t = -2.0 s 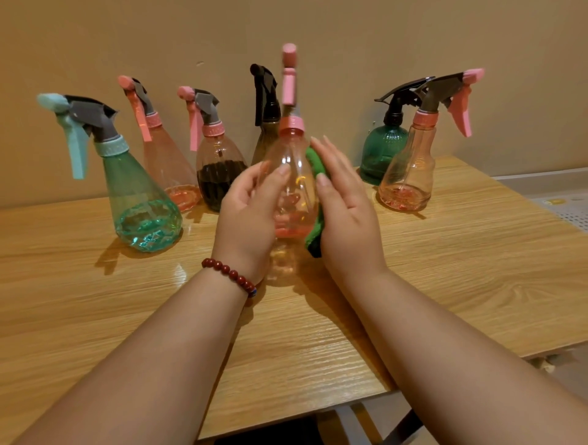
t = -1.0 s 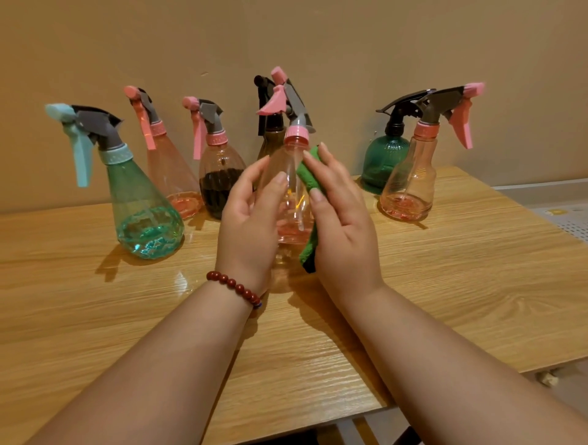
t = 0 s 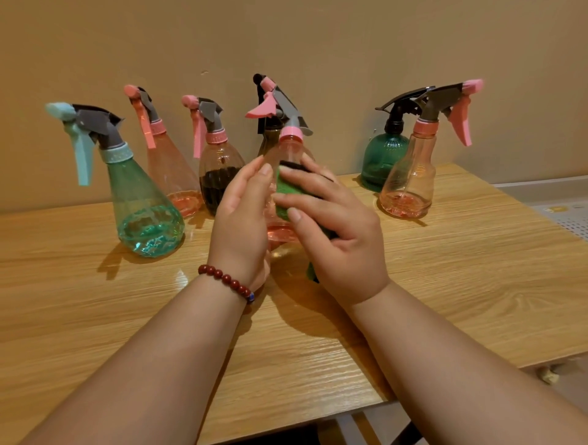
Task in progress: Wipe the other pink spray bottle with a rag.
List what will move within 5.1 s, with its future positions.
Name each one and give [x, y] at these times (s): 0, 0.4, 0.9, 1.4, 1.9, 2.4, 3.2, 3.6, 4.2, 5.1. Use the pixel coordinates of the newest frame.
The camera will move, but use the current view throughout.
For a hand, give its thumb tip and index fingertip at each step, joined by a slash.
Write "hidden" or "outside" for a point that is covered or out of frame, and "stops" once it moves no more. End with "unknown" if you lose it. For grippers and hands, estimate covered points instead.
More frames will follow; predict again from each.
rounded pink spray bottle: [283, 188] [284, 186] [311, 198] [310, 193] [309, 192] [310, 193] [293, 185] [289, 180] [316, 189] [295, 173]
green rag with black trim: [289, 191] [292, 191] [342, 207] [332, 191] [333, 199] [330, 208] [310, 202] [306, 203] [340, 207] [320, 216]
left hand: [271, 168]/[274, 156] [269, 168]/[275, 156] [312, 181]/[299, 160] [288, 175]/[292, 156] [285, 173]/[294, 155] [303, 177]/[296, 148] [278, 171]/[280, 147] [283, 167]/[276, 141] [313, 184]/[306, 141] [289, 173]/[278, 135]
right hand: [296, 207]/[279, 190] [296, 211]/[284, 191] [340, 172]/[324, 152] [335, 172]/[319, 151] [335, 176]/[320, 149] [327, 182]/[319, 155] [311, 195]/[298, 164] [310, 196]/[295, 164] [344, 172]/[337, 142] [317, 182]/[316, 139]

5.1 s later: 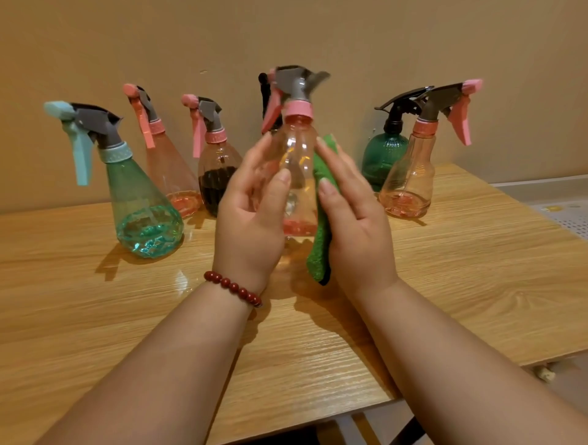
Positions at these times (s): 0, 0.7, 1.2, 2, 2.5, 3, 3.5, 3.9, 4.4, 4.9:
rounded pink spray bottle: [296, 172] [303, 175] [295, 176] [290, 178] [294, 175] [285, 175] [278, 177] [296, 190] [284, 176] [286, 172]
green rag with black trim: [322, 216] [334, 216] [318, 214] [315, 224] [324, 222] [312, 221] [309, 227] [322, 224] [316, 218] [326, 216]
left hand: [290, 173]/[279, 134] [285, 174]/[283, 143] [306, 171]/[275, 129] [283, 169]/[272, 134] [278, 163]/[272, 132] [299, 170]/[272, 126] [271, 163]/[261, 131] [291, 171]/[286, 145] [305, 174]/[258, 130] [303, 166]/[255, 123]
right hand: [319, 181]/[317, 138] [334, 172]/[330, 133] [320, 182]/[328, 137] [319, 180]/[327, 140] [333, 178]/[333, 146] [317, 185]/[325, 145] [313, 184]/[314, 153] [329, 177]/[327, 150] [331, 182]/[327, 148] [344, 176]/[330, 145]

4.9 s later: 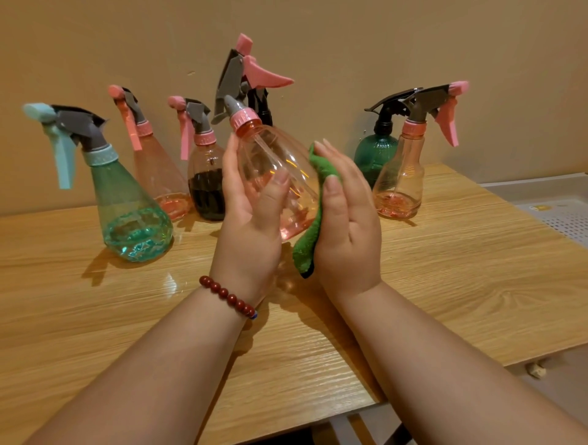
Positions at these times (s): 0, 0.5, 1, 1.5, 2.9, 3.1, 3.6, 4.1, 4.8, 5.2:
rounded pink spray bottle: [274, 174] [272, 172] [256, 238] [246, 265] [263, 263] stops
green rag with black trim: [314, 218] [335, 196] [314, 234] [324, 247] [313, 281] [314, 276] [324, 288] [330, 299] [334, 308] [331, 298]
left hand: [289, 168]/[242, 125] [223, 151]/[194, 108] [263, 206]/[264, 181] [244, 222]/[249, 227] [254, 222]/[273, 216] stops
right hand: [331, 178]/[318, 147] [292, 196]/[316, 153] [278, 204]/[276, 188] [322, 190]/[305, 196] [307, 235]/[292, 202] [305, 230]/[290, 203] [307, 245]/[299, 221] [306, 248]/[303, 240] [312, 268]/[313, 266] [311, 258]/[309, 254]

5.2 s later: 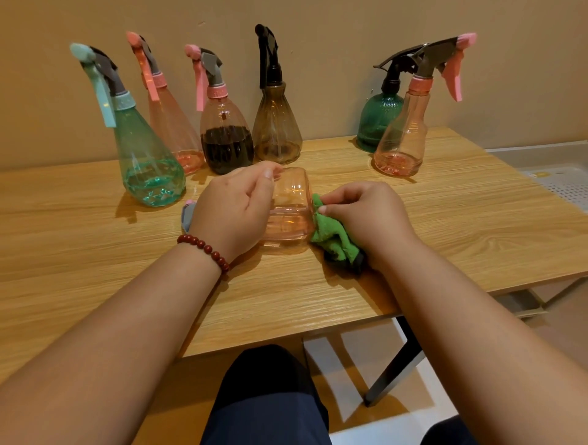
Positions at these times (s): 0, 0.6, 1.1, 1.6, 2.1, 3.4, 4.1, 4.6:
green rag with black trim: [334, 239] [327, 214] [329, 220] [324, 210] [330, 232] [330, 217] [328, 214] [328, 212]
right hand: [317, 204]/[316, 200] [312, 171]/[307, 160] [316, 175]/[309, 165] [313, 167]/[302, 153] [313, 194]/[310, 183] [316, 180]/[307, 171] [315, 174]/[303, 168] [324, 212]/[316, 193]

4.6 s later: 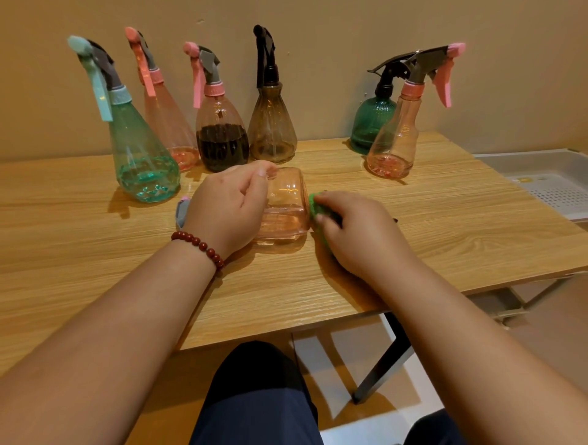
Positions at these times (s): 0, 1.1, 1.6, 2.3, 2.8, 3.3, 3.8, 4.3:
rounded pink spray bottle: [269, 204] [296, 184] [299, 155] [325, 136] [331, 123] stops
green rag with black trim: [322, 211] [345, 235] stops
long-necked pink spray bottle: [397, 138] [397, 138] [397, 138] [397, 138] [397, 138] [397, 138] [395, 133] [377, 135]
left hand: [257, 164]/[276, 162] [269, 166]/[264, 176] [308, 136]/[289, 147] [339, 139]/[307, 112] [337, 125]/[311, 101] [337, 132]/[329, 99] [339, 126]/[310, 99] [331, 130]/[313, 98]
right hand: [318, 211]/[310, 191] [301, 204]/[337, 148] [291, 204]/[330, 145] [359, 145]/[372, 137] [345, 162]/[354, 149] [385, 144]/[433, 127] [375, 138]/[411, 132] [361, 146]/[389, 133]

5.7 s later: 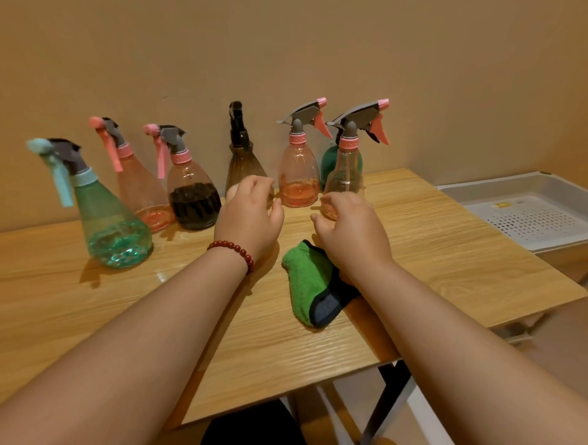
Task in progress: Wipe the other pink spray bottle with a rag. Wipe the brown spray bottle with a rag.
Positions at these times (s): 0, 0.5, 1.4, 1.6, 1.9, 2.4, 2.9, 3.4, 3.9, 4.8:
green rag with black trim: [316, 283] [296, 287] [299, 266] [299, 266] [300, 271] [290, 261] [240, 217] [238, 227] [241, 228] [249, 234]
brown spray bottle: [244, 169] [244, 169] [253, 179] [253, 188] [241, 211] [229, 219] [217, 216] [222, 222] [225, 226] [228, 231]
left hand: [277, 198]/[271, 178] [241, 212]/[220, 182] [264, 176]/[229, 156] [264, 187]/[233, 163] [250, 212]/[216, 181] [237, 205]/[205, 184] [214, 194]/[223, 186] [230, 202]/[225, 179] [236, 208]/[231, 188] [233, 211]/[229, 202]
right hand: [313, 212]/[322, 198] [275, 250]/[285, 239] [281, 234]/[287, 220] [280, 233]/[287, 220] [276, 240]/[284, 224] [291, 230]/[281, 206] [241, 191]/[232, 168] [242, 201]/[237, 165] [247, 204]/[247, 163] [250, 205]/[246, 171]

